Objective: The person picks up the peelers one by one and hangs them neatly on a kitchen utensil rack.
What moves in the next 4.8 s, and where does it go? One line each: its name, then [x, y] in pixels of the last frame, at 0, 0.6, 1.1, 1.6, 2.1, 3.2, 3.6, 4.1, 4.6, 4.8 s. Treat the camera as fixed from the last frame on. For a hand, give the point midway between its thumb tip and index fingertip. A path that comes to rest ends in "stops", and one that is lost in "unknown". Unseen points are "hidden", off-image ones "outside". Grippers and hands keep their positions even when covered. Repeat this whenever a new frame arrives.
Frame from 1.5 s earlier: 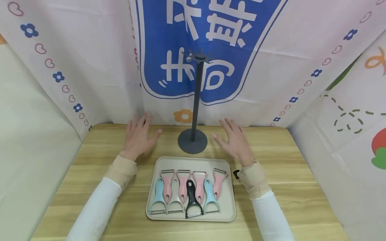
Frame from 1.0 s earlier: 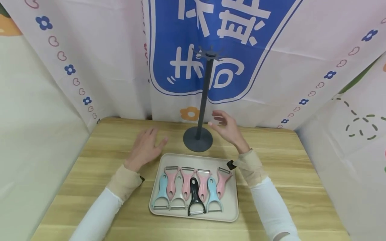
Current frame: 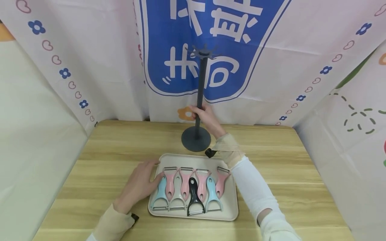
light blue peeler: [161, 195] [161, 195] [161, 192] [160, 192] [162, 188] [158, 182] [159, 166] [162, 138] [172, 111] [178, 105]
left hand: [156, 167] [158, 183] [158, 189] [157, 188] [156, 186] [151, 180] [154, 165] [159, 137] [169, 111] [173, 105]

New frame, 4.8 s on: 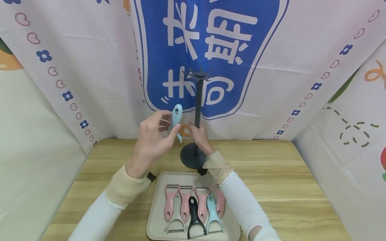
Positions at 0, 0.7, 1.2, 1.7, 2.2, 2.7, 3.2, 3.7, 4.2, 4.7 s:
light blue peeler: [176, 122] [187, 99] [193, 93] [197, 93] stops
left hand: [171, 122] [182, 98] [189, 91] [192, 91] [194, 91] [193, 91] [191, 92] [183, 108] [175, 140] [171, 174]

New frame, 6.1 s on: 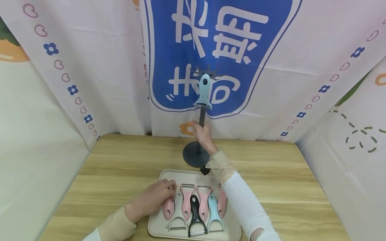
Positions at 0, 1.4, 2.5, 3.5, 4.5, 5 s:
pink peeler: [169, 202] [173, 179] [175, 140] [178, 97] [189, 88] [192, 88]
left hand: [164, 197] [170, 180] [173, 142] [175, 98] [184, 90] [186, 90]

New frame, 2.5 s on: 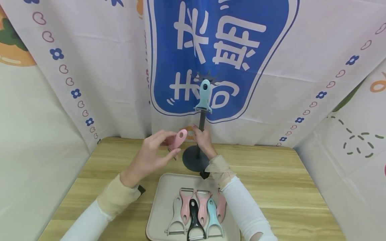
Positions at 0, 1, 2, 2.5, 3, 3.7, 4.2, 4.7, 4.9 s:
pink peeler: [176, 143] [179, 101] [189, 92] [192, 92] [193, 93] [195, 94] stops
left hand: [174, 144] [176, 102] [185, 94] [187, 94] [188, 94] [190, 95] [189, 97] [184, 104] [182, 112]

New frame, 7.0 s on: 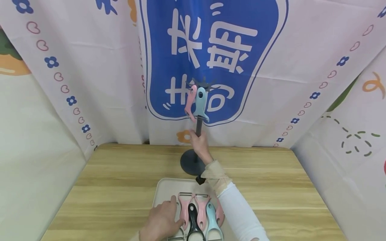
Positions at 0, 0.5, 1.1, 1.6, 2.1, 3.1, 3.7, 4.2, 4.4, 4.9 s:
off-white peeler: [178, 216] [178, 215] [175, 214] [174, 214] [171, 211] [168, 185] [169, 171] [171, 155] [172, 146] [172, 121]
left hand: [174, 210] [173, 209] [169, 210] [169, 210] [165, 208] [165, 184] [166, 169] [168, 152] [169, 144] [170, 119]

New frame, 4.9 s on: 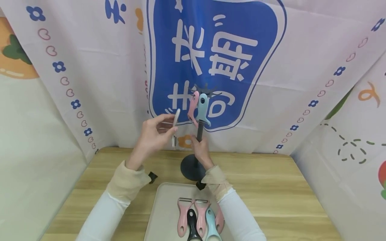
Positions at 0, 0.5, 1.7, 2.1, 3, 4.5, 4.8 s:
off-white peeler: [175, 125] [178, 107] [187, 98] [187, 98] [189, 102] stops
left hand: [172, 123] [174, 106] [182, 98] [183, 98] [185, 100] [178, 151] [176, 170]

